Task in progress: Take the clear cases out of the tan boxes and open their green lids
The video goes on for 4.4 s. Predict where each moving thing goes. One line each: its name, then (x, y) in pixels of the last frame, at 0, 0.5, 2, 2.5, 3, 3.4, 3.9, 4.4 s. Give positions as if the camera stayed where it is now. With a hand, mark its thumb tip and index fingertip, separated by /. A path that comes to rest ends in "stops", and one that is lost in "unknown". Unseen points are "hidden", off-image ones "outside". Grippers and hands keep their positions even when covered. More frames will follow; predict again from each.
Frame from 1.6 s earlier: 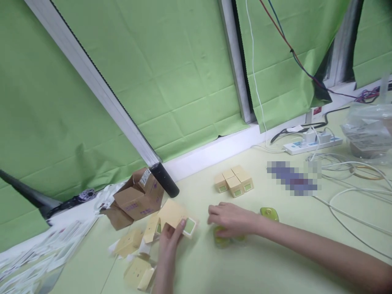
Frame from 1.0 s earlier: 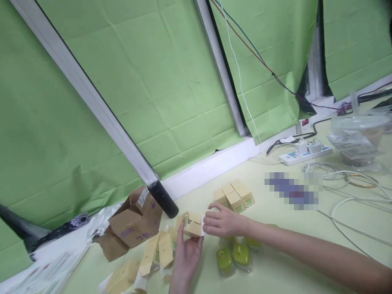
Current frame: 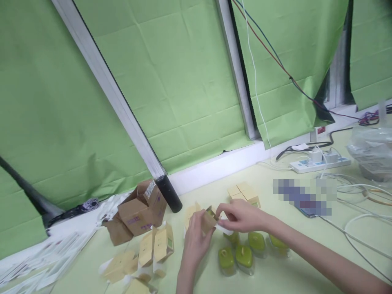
tan box: (209, 220) (192, 236) (192, 221) (192, 221) (192, 221) (192, 221) hidden hidden
tan box: (235, 192) hidden (231, 190) (213, 208) (213, 235) (170, 249) (196, 218) (196, 203)
green lid: hidden (214, 217) (226, 222) (226, 222) (215, 224) (207, 226) (219, 239) (219, 239)
left hand: (211, 228)/(208, 211) (194, 247)/(191, 225) (181, 208)/(167, 205) (218, 217)/(211, 200) (206, 243)/(209, 233) (177, 256)/(164, 243) (192, 221)/(196, 217) (196, 196)/(196, 198)
right hand: (220, 226)/(218, 216) (218, 212)/(219, 215) (225, 191)/(224, 186) (220, 214)/(218, 204) (212, 233)/(210, 231) (210, 223)/(208, 223) (208, 221)/(199, 223) (225, 206)/(219, 195)

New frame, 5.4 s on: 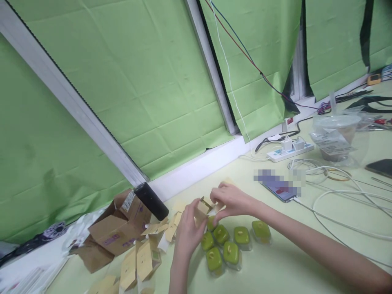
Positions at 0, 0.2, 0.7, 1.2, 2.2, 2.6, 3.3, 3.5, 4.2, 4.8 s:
tan box: (203, 210) (211, 214) (188, 208) (208, 204) (202, 202) (198, 197) stops
tan box: (228, 184) (228, 184) (228, 184) (228, 184) (228, 184) (226, 187) (212, 208) (212, 208) (221, 214) (203, 205)
green lid: hidden hidden (229, 207) (235, 218) stops
clear case: hidden hidden (229, 213) hidden hidden (236, 223) stops
left hand: (204, 218)/(200, 200) (205, 220)/(207, 208) (192, 212)/(182, 205) (206, 204)/(208, 203) (197, 200)/(202, 200) (194, 190)/(180, 189) (215, 219)/(206, 194) (209, 220)/(209, 196) (209, 221)/(218, 208) (210, 205)/(206, 197)
right hand: (210, 211)/(210, 202) (212, 208)/(211, 206) (228, 201)/(230, 203) (222, 207)/(213, 205) (227, 205)/(222, 208) (217, 182)/(217, 177) (218, 217)/(208, 200) (217, 212)/(210, 202) (220, 207)/(219, 209) (249, 200)/(252, 203)

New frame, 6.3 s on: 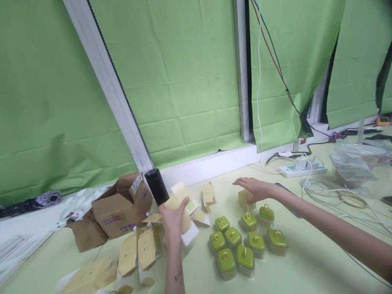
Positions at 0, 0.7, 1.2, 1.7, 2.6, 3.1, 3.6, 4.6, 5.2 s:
tan box: (246, 199) (219, 201) (223, 203) (215, 204) (211, 197) (215, 195) (179, 202) (175, 203) (175, 203)
green lid: (266, 213) (266, 213) (266, 213) (266, 213) (266, 213) (266, 213) (266, 213) (266, 208) (301, 204)
green lid: hidden hidden hidden (240, 190) (239, 209) stops
clear case: (266, 220) (266, 220) (266, 220) (266, 220) (266, 220) (266, 220) (266, 220) hidden (249, 197)
left hand: (186, 201)/(168, 203) (221, 210)/(219, 190) (221, 216)/(227, 197) (214, 215)/(214, 194) (216, 204)/(208, 186) (212, 194)/(212, 194) (182, 198)/(167, 200) (269, 219)/(261, 201) (259, 203)/(258, 184)
right hand: (246, 198)/(235, 189) (230, 203)/(232, 196) (228, 202)/(231, 204) (235, 189)/(232, 190) (241, 187)/(238, 184) (231, 198)/(220, 191) (235, 198)/(231, 191) (274, 217)/(271, 207) (300, 194)/(296, 201)

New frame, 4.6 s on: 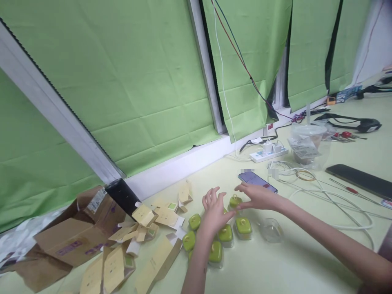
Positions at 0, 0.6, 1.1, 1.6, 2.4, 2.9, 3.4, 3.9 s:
green lid: (243, 225) (243, 225) (243, 225) (243, 225) (240, 195) (239, 202) (238, 210) hidden
green lid: (222, 214) (222, 214) (222, 214) (222, 214) (222, 214) (220, 214) (231, 184) hidden
green lid: (235, 201) (262, 192) (243, 182) (225, 197) stops
clear case: (244, 231) (244, 231) (244, 231) (244, 231) (213, 258) (218, 275) outside outside
clear case: hidden (221, 193) (224, 221) (232, 278) (242, 286) stops
clear case: (222, 220) (222, 220) (222, 220) (222, 220) (222, 220) (222, 220) (211, 228) outside
left hand: (235, 213)/(229, 195) (229, 197)/(228, 178) (237, 185)/(234, 180) (242, 293)/(240, 248) (228, 270)/(214, 244) unknown
right hand: (240, 209)/(239, 199) (260, 184)/(258, 189) (240, 187)/(241, 177) (237, 217)/(235, 210) (240, 192)/(243, 197) (223, 205)/(224, 203) (233, 179)/(234, 185) (229, 211)/(226, 206)

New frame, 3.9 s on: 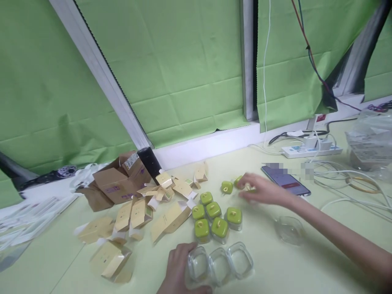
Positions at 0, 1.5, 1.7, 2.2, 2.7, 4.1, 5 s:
green lid: (213, 210) (215, 210) (214, 208) (219, 192) hidden hidden hidden
green lid: (202, 228) (202, 228) (202, 228) (202, 228) (202, 228) (199, 232) (238, 204)
clear case: (214, 216) hidden hidden (179, 234) (164, 265) (161, 268) (161, 268)
clear case: (220, 236) (220, 236) (220, 236) (220, 236) (220, 236) outside outside
left hand: (200, 286)/(197, 248) (207, 220)/(200, 202) (222, 213)/(212, 194) (186, 239)/(183, 220) (172, 269)/(165, 237) outside/(170, 258) (213, 245)/(210, 222)
right hand: (241, 195)/(239, 190) (217, 209)/(214, 209) (219, 210)/(218, 210) (220, 183)/(220, 188) (221, 229)/(216, 228) (197, 229)/(198, 231) (235, 202)/(234, 202)

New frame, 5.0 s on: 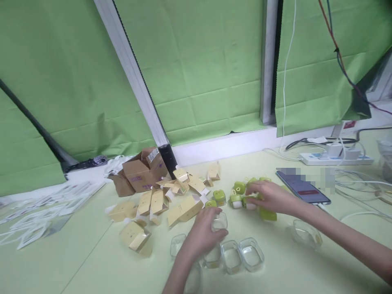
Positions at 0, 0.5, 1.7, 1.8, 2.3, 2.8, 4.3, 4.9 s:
green lid: (219, 196) (221, 187) (232, 193) (244, 192) (262, 196) (227, 226) (233, 248) (227, 269)
clear case: (219, 221) (223, 234) (223, 234) (223, 234) hidden hidden hidden hidden
clear case: (220, 202) (220, 193) (231, 200) (232, 198) (238, 214) hidden (217, 232) (217, 232)
white lid insert: hidden hidden hidden hidden (259, 201) hidden (193, 285) hidden
left hand: (224, 234)/(221, 214) (229, 195)/(220, 182) (238, 204)/(228, 189) (241, 206)/(230, 190) (244, 229)/(238, 208) (216, 211)/(231, 217) (196, 293)/(191, 274) (218, 272)/(221, 265)
right hand: (247, 199)/(246, 199) (219, 180)/(220, 183) (232, 182)/(233, 186) (247, 178)/(247, 184) (265, 183)/(266, 191) (237, 230)/(226, 218) (234, 265)/(227, 238) outside/(217, 257)

